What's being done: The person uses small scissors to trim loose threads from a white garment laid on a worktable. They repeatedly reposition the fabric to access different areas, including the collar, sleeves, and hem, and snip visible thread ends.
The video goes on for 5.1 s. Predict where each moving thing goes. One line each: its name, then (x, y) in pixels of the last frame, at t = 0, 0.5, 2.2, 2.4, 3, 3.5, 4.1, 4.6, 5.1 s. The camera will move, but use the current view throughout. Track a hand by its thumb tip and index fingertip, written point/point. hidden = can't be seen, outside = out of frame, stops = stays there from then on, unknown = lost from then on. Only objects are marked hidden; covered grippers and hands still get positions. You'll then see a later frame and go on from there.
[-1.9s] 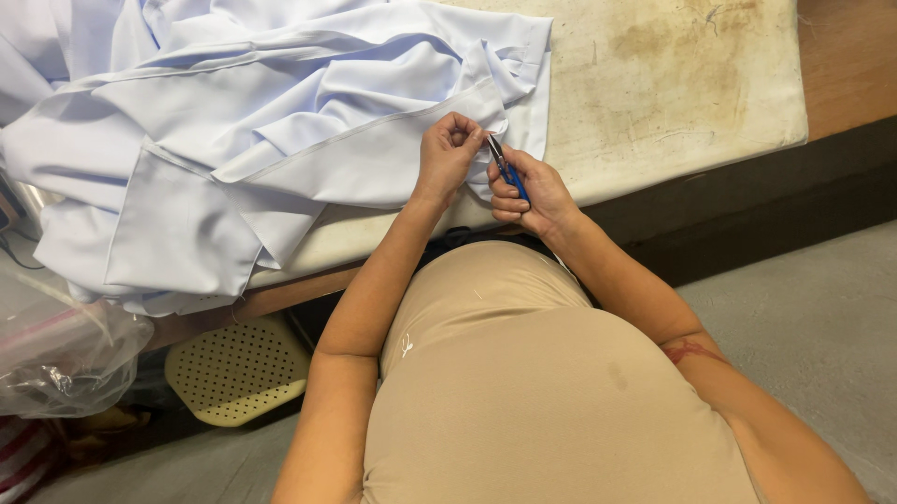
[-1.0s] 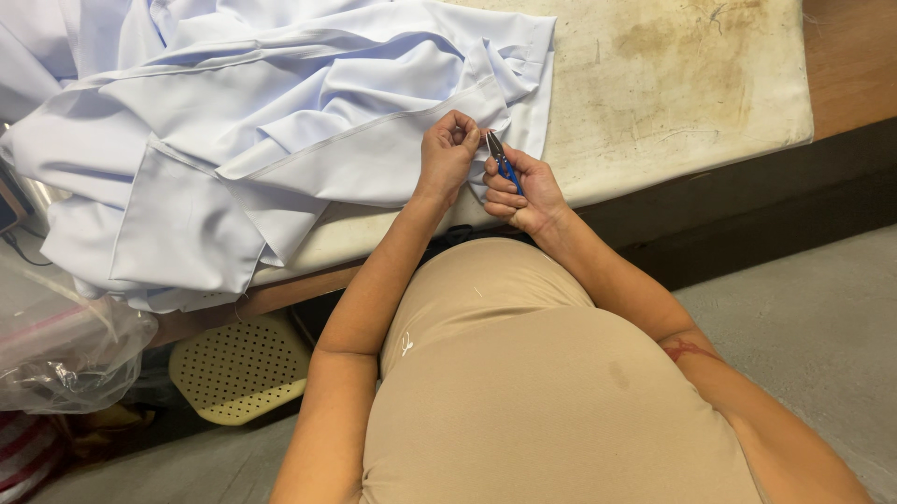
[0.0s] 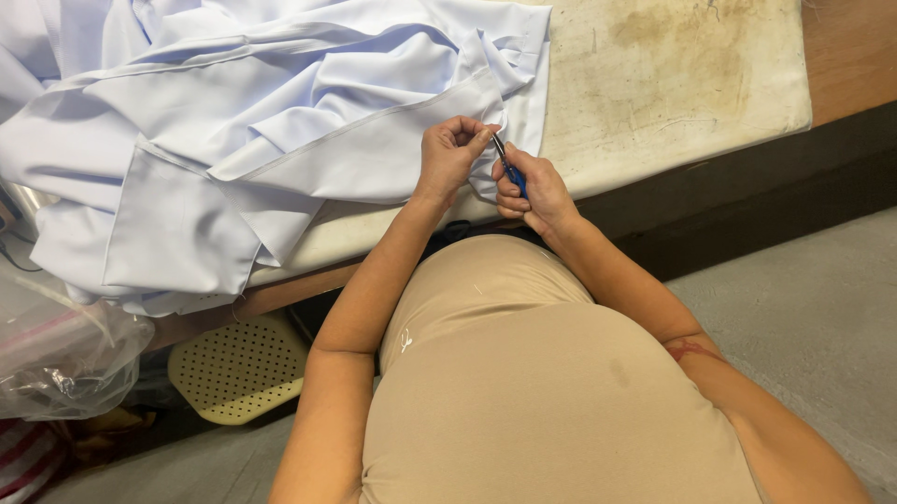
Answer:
white shirt with patch pocket: (285, 136) (283, 136) (348, 119) (330, 125) (307, 139) (302, 139) (279, 166) (278, 143) (280, 144)
small blue thread scissors: (509, 165) (508, 163) (660, 3) (418, 88) (329, 102) (315, 78) (321, 127) (347, 161) (352, 154)
left hand: (489, 131)/(489, 134) (490, 132)/(492, 134) (237, 260)/(198, 251) (296, 163)/(268, 161) (261, 216)/(261, 215) (265, 156)/(247, 149) (318, 209)/(317, 188) (316, 184)/(292, 158) (327, 185)/(307, 158)
right hand: (511, 143)/(501, 175) (512, 139)/(500, 170) (598, 24)/(594, 12) (411, 101)/(406, 92) (298, 110)/(309, 111) (307, 104)/(311, 99) (327, 173)/(328, 167) (334, 172)/(352, 157) (329, 168)/(352, 161)

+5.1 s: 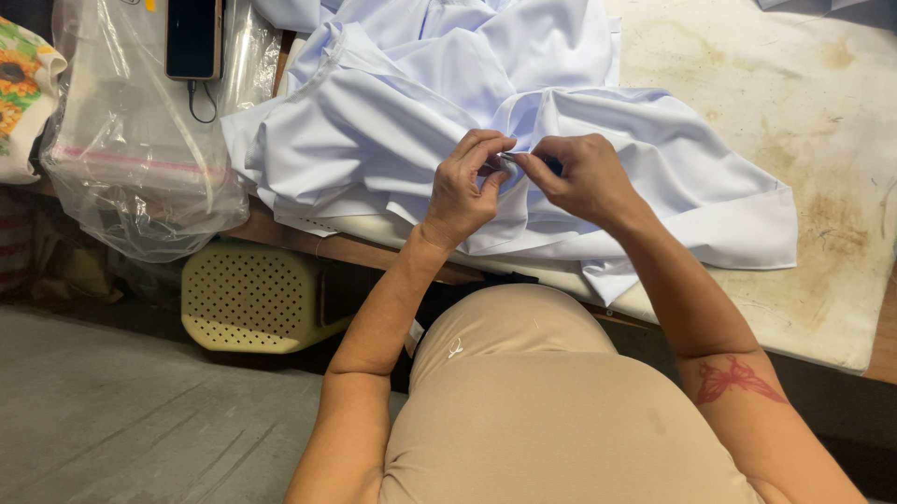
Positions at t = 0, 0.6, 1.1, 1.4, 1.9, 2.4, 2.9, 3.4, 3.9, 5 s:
white shirt with patch pocket: (498, 123) (497, 124) (497, 121) (497, 125) (493, 125) (494, 127) (476, 146) (490, 135) (484, 132) (493, 139)
small blue thread scissors: (541, 162) (551, 153) (553, 153) (550, 132) (545, 132) (559, 123) (624, 100) (575, 163) (569, 172) (546, 191)
left hand: (505, 172)/(515, 144) (505, 176)/(518, 151) (503, 170)/(505, 132) (460, 144)/(413, 84) (520, 171)/(504, 164) (399, 112)/(395, 125) (515, 252)/(538, 236) (464, 206)/(459, 201) (481, 183)/(479, 189) (490, 201)/(496, 186)
right hand: (520, 161)/(532, 167) (519, 161)/(523, 169) (525, 167)/(526, 159) (534, 146)/(538, 150) (530, 145)/(530, 149) (539, 136)/(540, 138) (607, 105)/(603, 103) (552, 162)/(554, 165) (548, 170)/(548, 174) (536, 194)/(530, 195)

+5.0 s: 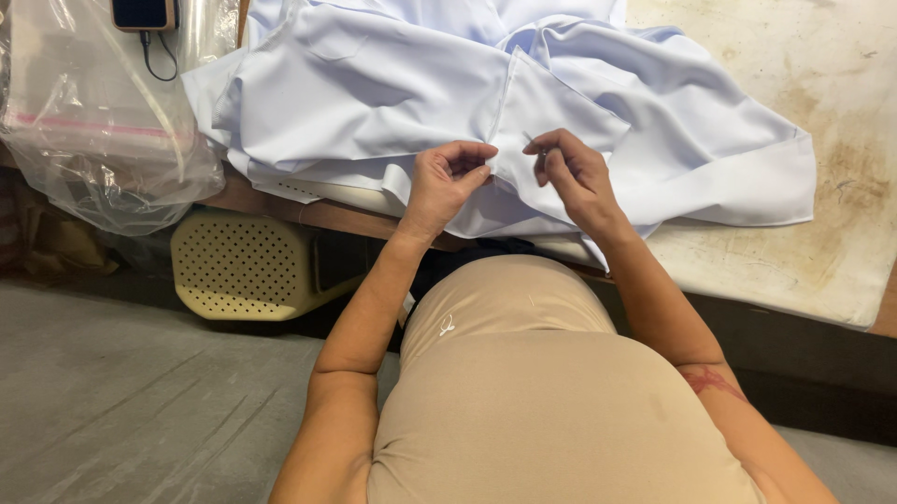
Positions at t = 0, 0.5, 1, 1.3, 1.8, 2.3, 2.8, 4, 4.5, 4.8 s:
small blue thread scissors: (549, 154) (519, 176) (517, 175) (513, 173) (532, 164) (516, 167) (513, 169) (535, 148) (488, 139) (491, 136)
left hand: (489, 167)/(495, 150) (486, 170)/(492, 149) (484, 168)/(493, 147) (487, 168)/(496, 148) (483, 163)/(491, 143) (466, 158)/(468, 156) (478, 193)/(458, 171) (487, 193)/(461, 158) (456, 195)/(459, 188) (465, 168)/(467, 167)
right hand: (538, 157)/(532, 158) (506, 180)/(520, 172) (504, 179)/(519, 175) (502, 178)/(518, 173) (513, 163)/(524, 161) (498, 168)/(511, 164) (494, 171)/(508, 166) (525, 148)/(526, 154) (481, 141)/(483, 143) (487, 133)/(480, 143)

